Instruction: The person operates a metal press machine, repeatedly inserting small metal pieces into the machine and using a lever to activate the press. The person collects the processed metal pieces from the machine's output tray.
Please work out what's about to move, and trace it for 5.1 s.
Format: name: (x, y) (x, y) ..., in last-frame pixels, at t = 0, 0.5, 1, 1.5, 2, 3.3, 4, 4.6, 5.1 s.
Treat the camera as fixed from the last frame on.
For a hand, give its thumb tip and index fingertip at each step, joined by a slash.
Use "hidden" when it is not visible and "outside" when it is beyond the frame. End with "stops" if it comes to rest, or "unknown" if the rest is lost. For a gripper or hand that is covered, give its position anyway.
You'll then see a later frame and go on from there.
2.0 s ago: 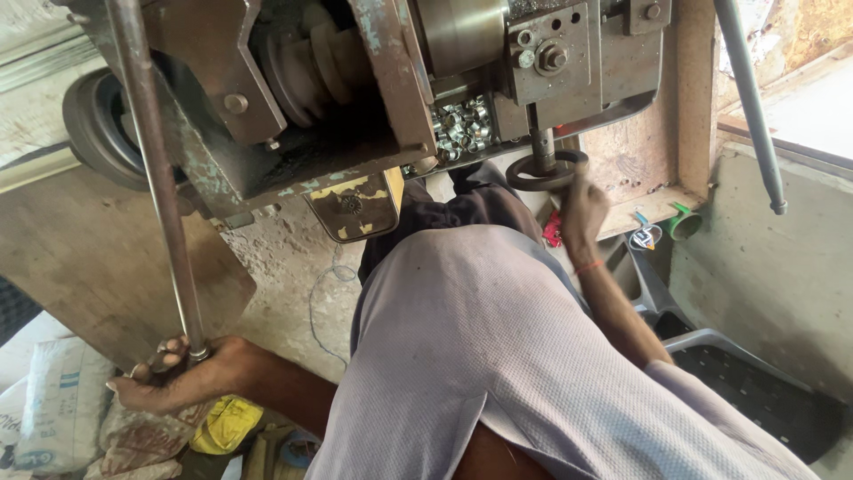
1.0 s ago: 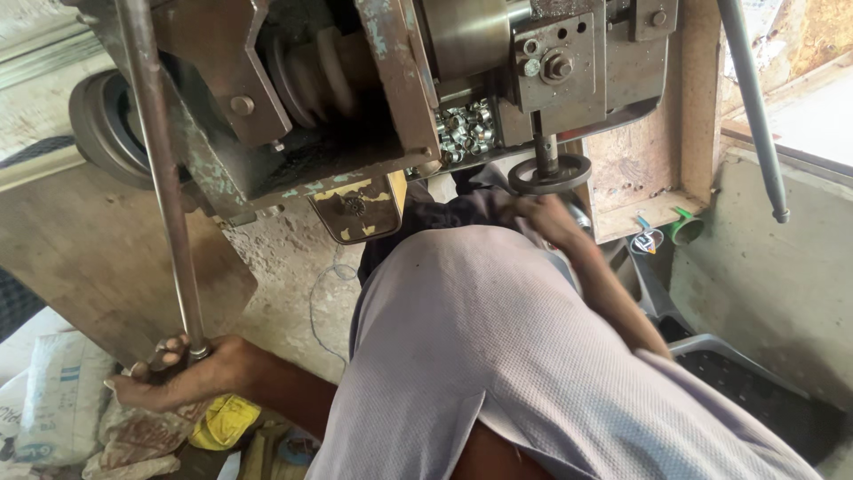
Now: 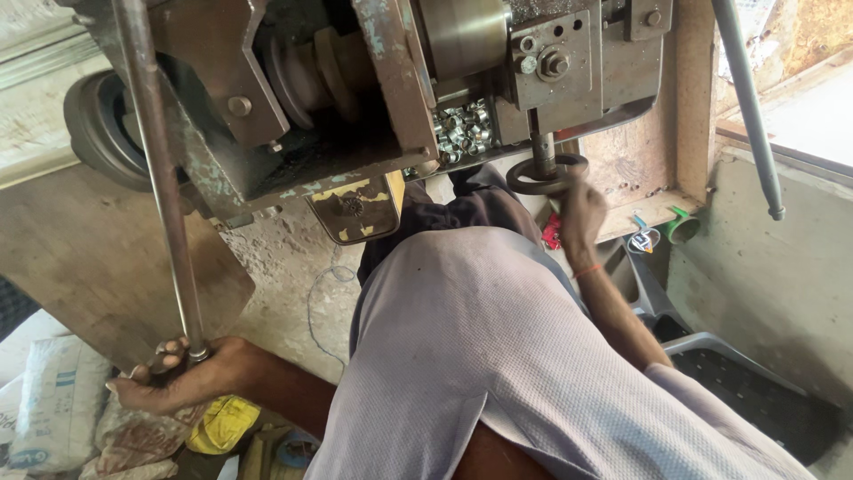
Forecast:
right hand: (574, 176)/(556, 207) (542, 197)/(536, 198) (528, 199)/(522, 194) (570, 172)/(548, 187) (607, 164)/(574, 196) (542, 174)/(542, 170) (607, 158)/(576, 195) (546, 190)/(535, 197) (522, 191)/(526, 195)

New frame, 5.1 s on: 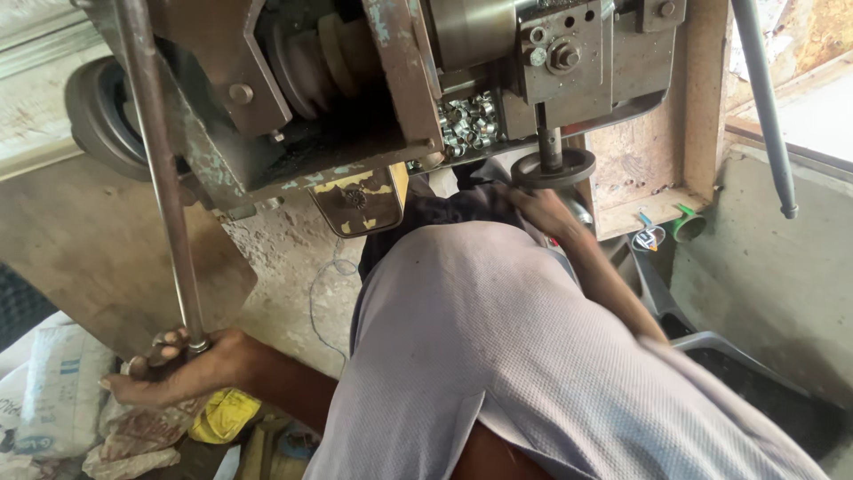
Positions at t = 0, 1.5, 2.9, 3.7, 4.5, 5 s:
right hand: (528, 189)/(532, 193) (552, 189)/(546, 190) (617, 155)/(582, 193) (529, 192)/(525, 189) (540, 181)/(529, 202) (614, 159)/(570, 183)

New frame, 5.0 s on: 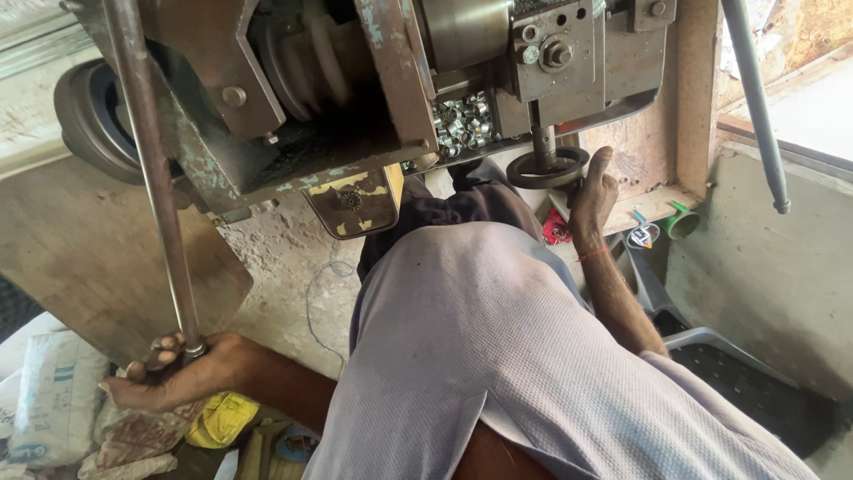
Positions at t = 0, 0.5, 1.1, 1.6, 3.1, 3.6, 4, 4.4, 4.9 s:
right hand: (609, 158)/(565, 182) (569, 168)/(554, 182) (530, 194)/(525, 187) (558, 171)/(540, 195) (522, 182)/(523, 179) (532, 180)/(525, 193) (609, 155)/(571, 184) (520, 183)/(517, 192) (533, 185)/(529, 180)

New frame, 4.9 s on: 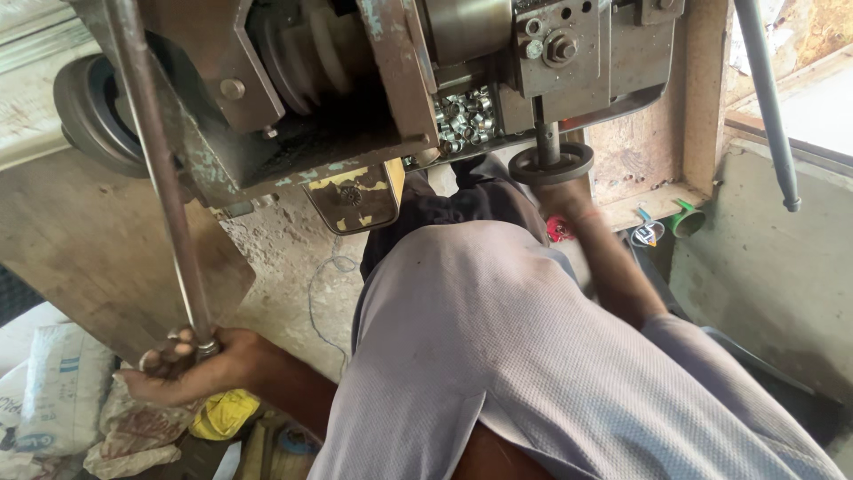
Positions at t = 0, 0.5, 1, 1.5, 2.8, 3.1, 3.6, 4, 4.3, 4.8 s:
right hand: (536, 181)/(532, 176) (559, 173)/(551, 168) (606, 158)/(568, 166) (534, 175)/(531, 189) (530, 177)/(525, 193) (613, 157)/(569, 167) (534, 173)/(528, 187) (545, 192)/(540, 193) (534, 186)/(530, 161) (525, 189)/(528, 176)

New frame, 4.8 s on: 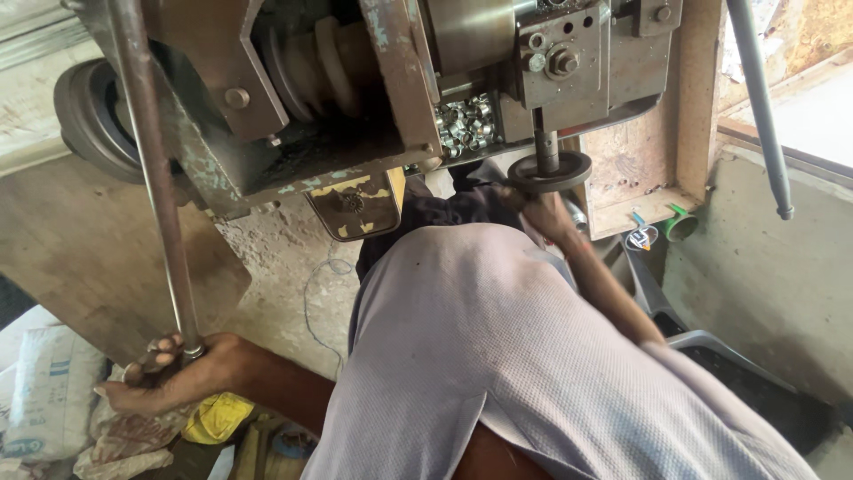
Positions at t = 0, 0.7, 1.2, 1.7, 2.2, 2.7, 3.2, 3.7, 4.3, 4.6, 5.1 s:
right hand: (523, 194)/(526, 181) (605, 161)/(570, 193) (567, 174)/(555, 175) (531, 188)/(530, 183) (536, 178)/(527, 189) (617, 159)/(579, 195) (561, 179)/(555, 177) (530, 181)/(530, 180) (551, 175)/(537, 190) (616, 158)/(569, 173) (520, 185)/(526, 188)

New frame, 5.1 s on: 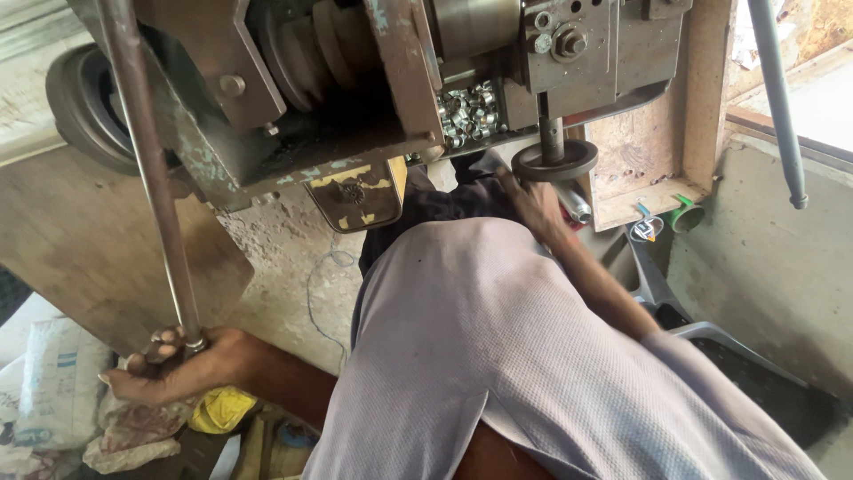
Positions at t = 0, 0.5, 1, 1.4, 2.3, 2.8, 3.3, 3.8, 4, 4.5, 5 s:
right hand: (520, 176)/(526, 178) (533, 174)/(529, 164) (555, 173)/(548, 162) (600, 157)/(563, 167) (553, 183)/(545, 181) (537, 188)/(529, 180) (575, 163)/(552, 176) (595, 156)/(563, 185) (522, 169)/(522, 173) (539, 186)/(531, 164) (551, 170)/(546, 163)

